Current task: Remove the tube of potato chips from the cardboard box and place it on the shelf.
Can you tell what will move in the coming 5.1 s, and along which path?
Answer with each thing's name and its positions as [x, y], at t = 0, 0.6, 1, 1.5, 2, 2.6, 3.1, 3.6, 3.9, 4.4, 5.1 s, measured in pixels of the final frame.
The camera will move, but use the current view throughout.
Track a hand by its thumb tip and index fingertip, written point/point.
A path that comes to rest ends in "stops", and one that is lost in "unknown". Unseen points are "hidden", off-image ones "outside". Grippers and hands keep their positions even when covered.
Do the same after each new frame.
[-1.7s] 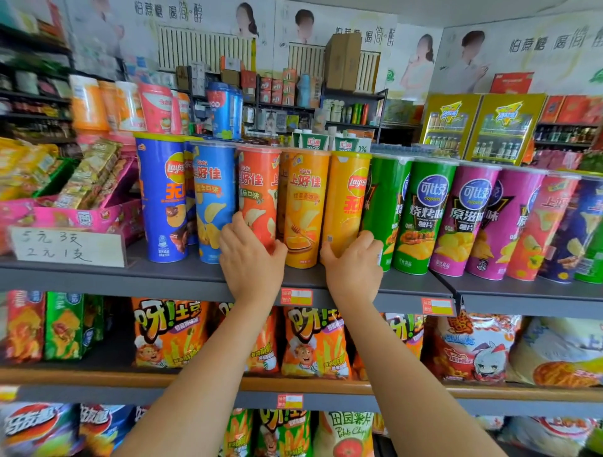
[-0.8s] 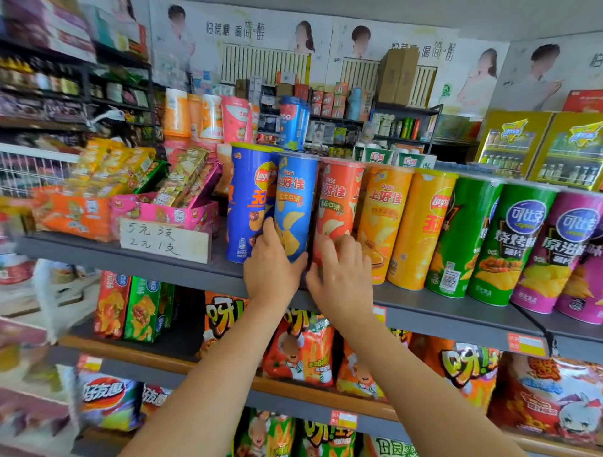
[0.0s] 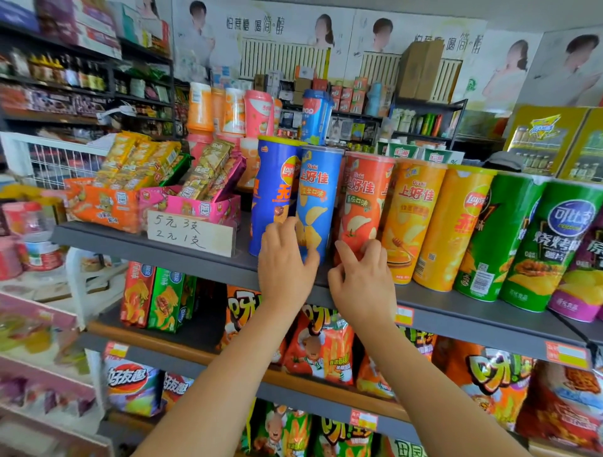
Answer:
red chip carton: [138, 294] [138, 294] [138, 294] [138, 294] [138, 294] [122, 278] [146, 279] [149, 279] [152, 280] [150, 281] [131, 284]
green chip carton: [167, 300] [167, 300] [167, 300] [167, 300] [167, 300] [167, 300] [176, 286] [177, 286] [174, 287] [178, 288] [166, 292]
left hand: [311, 247]/[292, 219] [283, 243]/[263, 207] [286, 263]/[277, 241] outside outside [121, 319]/[117, 292] [160, 288]/[149, 270] [159, 285]/[158, 271] [162, 288]/[163, 271] [160, 286]/[157, 271] [235, 330]/[230, 301]
right hand: [341, 267]/[346, 245] [338, 266]/[340, 247] [340, 272]/[345, 258] outside outside [154, 329]/[172, 307] [166, 283]/[207, 287] [162, 281]/[191, 283] [154, 279]/[185, 280] [164, 284]/[189, 287] [250, 350]/[270, 320]

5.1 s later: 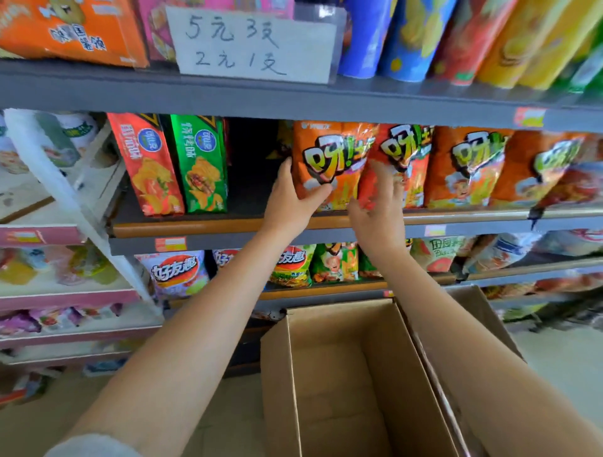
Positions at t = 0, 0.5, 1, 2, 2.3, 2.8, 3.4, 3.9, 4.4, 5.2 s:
red chip carton: [148, 164] [148, 164] [150, 162] [165, 160] [161, 158] [156, 167] stops
orange potato stick bag: [332, 163] [327, 161] [331, 163] [331, 163] [331, 163] [331, 163] [326, 164] [324, 164] [311, 167] [332, 169]
red potato stick bag: [400, 160] [400, 160] [400, 160] [400, 160] [400, 160] [400, 160] [391, 169] [385, 167] [386, 165] [395, 167]
left hand: [330, 184]/[298, 156] [319, 169]/[300, 155] [167, 173]/[116, 160] [189, 170]/[145, 146] [188, 176]/[135, 152] [195, 162]/[196, 158] [352, 175]/[299, 153] [348, 164]/[304, 149] [327, 165]/[292, 152] [349, 159]/[307, 147]
right hand: [356, 199]/[371, 163] [342, 198]/[338, 163] [238, 188]/[233, 172] [221, 169]/[227, 170] [226, 173]/[231, 167] [250, 189]/[241, 190] [384, 194]/[428, 177] [376, 188]/[422, 163] [376, 186]/[423, 164] [389, 178]/[436, 163]

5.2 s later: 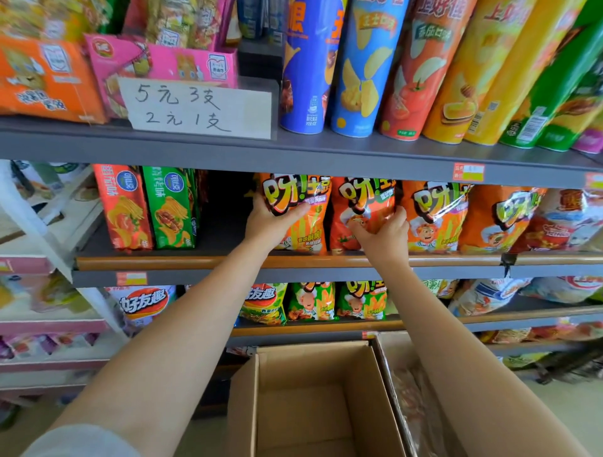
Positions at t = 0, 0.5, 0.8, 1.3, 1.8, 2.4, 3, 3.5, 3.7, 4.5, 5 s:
orange potato stick bag: [296, 211] [292, 211] [288, 213] [279, 207] [273, 206] [265, 206] stops
red potato stick bag: [364, 209] [369, 210] [365, 213] [365, 213] [365, 213] [365, 213] [355, 210] [358, 207] [357, 206] [345, 208] [356, 211]
left hand: [306, 203]/[272, 190] [307, 197]/[265, 185] [286, 183]/[261, 171] [278, 189]/[262, 176] [276, 198]/[249, 174] [275, 211]/[244, 182] [367, 218]/[328, 194] [375, 196]/[352, 178] [376, 197]/[351, 175] [354, 201]/[329, 182] [307, 224]/[300, 219]
right hand: [348, 222]/[397, 209] [323, 209]/[346, 190] [294, 186]/[315, 181] [286, 174]/[309, 173] [303, 175]/[289, 185] [289, 174]/[291, 177] [377, 201]/[388, 196] [374, 187]/[378, 181] [377, 179]/[385, 180] [367, 188]/[376, 185] [355, 230]/[351, 230]

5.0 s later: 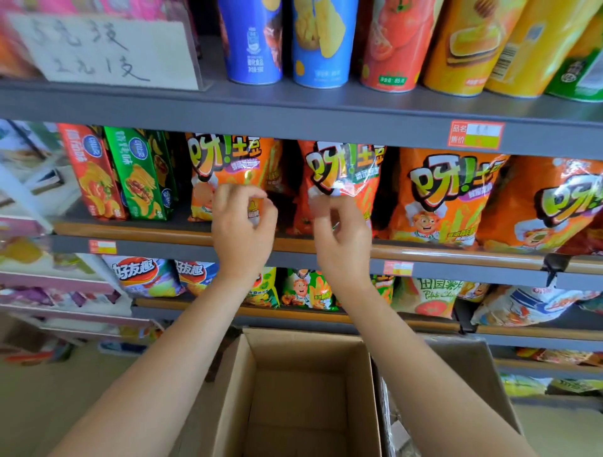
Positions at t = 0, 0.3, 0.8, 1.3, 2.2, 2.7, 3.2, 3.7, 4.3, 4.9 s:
orange potato stick bag: [229, 172] [230, 174] [235, 178] [240, 184] [240, 184] [240, 184] [240, 184] [240, 184] [240, 184] hidden
orange potato stick bag: [445, 196] [445, 196] [445, 196] [445, 196] [428, 196] [411, 197] [420, 197] stops
orange potato stick bag: [542, 203] [542, 203] [542, 203] [542, 203] [542, 203] [542, 203] [551, 203] [526, 199] [519, 201] [521, 208]
left hand: [266, 200]/[262, 194] [236, 183]/[198, 172] [241, 198]/[206, 173] [318, 222]/[313, 199] [425, 214]/[408, 187] [431, 178]/[390, 167] [453, 197]/[391, 178] [596, 208]/[518, 183] [535, 188]/[492, 185] outside
right hand: [325, 210]/[321, 211] [242, 208]/[270, 179] [251, 202]/[273, 176] [387, 219]/[391, 198] [451, 181]/[478, 171] [451, 167]/[450, 160] [513, 192]/[503, 187] [582, 202]/[582, 198] [553, 211]/[541, 201] outside

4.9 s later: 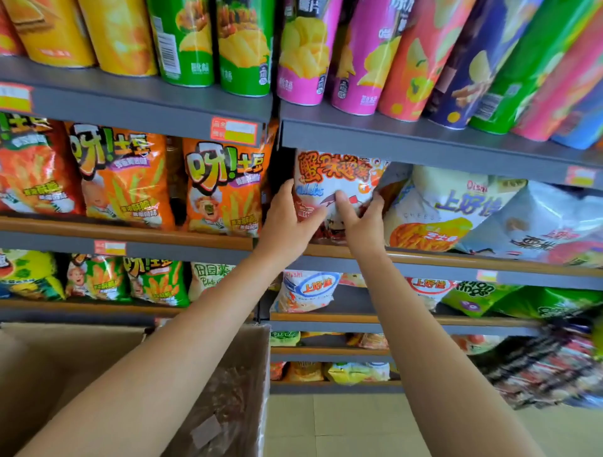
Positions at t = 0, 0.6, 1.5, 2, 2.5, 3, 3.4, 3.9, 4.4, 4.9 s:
white and red anime snack bag: [336, 193] [330, 193] [323, 200] stops
cream and yellow cheese stick bag: [448, 209] [432, 205] [454, 210] [448, 209] [460, 212] [460, 212] [460, 212] [460, 212] [460, 212] [429, 210]
left hand: [325, 205]/[304, 180] [387, 206]/[371, 168] [425, 224]/[423, 191] [491, 233]/[492, 197] [528, 224]/[491, 204] [525, 211]/[494, 199] [521, 204]/[481, 200] [531, 202]/[491, 198] [486, 214]/[490, 226] [428, 211]/[395, 209]
right hand: [338, 195]/[363, 195] [447, 215]/[455, 190] [460, 256]/[460, 228] [567, 238]/[584, 224] [532, 236]/[526, 208] [534, 219]/[533, 208] [542, 211]/[531, 209] [548, 220]/[546, 212] [524, 232]/[527, 234] [456, 205]/[449, 202]

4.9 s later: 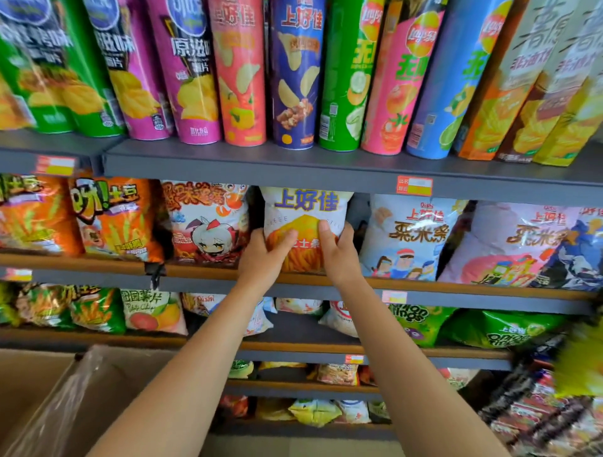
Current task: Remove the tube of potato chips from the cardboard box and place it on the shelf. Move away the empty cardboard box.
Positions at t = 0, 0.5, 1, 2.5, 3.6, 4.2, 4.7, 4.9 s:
cream and yellow cheese stick bag: [303, 229] [307, 227] [330, 232] [330, 232] hidden hidden hidden hidden
empty brown cardboard box: [30, 386] [30, 386] [30, 386] [30, 386] [30, 386] outside outside outside
plastic-lined cardboard box: [94, 400] [94, 400] [94, 400] [94, 400] [94, 400] outside outside outside
left hand: [294, 230]/[277, 230] [298, 232]/[274, 230] [506, 250]/[490, 234] [404, 334]/[406, 336] outside outside outside/[13, 452] outside
right hand: [323, 222]/[329, 220] [328, 229]/[339, 228] [553, 241]/[570, 228] [439, 334]/[444, 349] outside outside outside outside

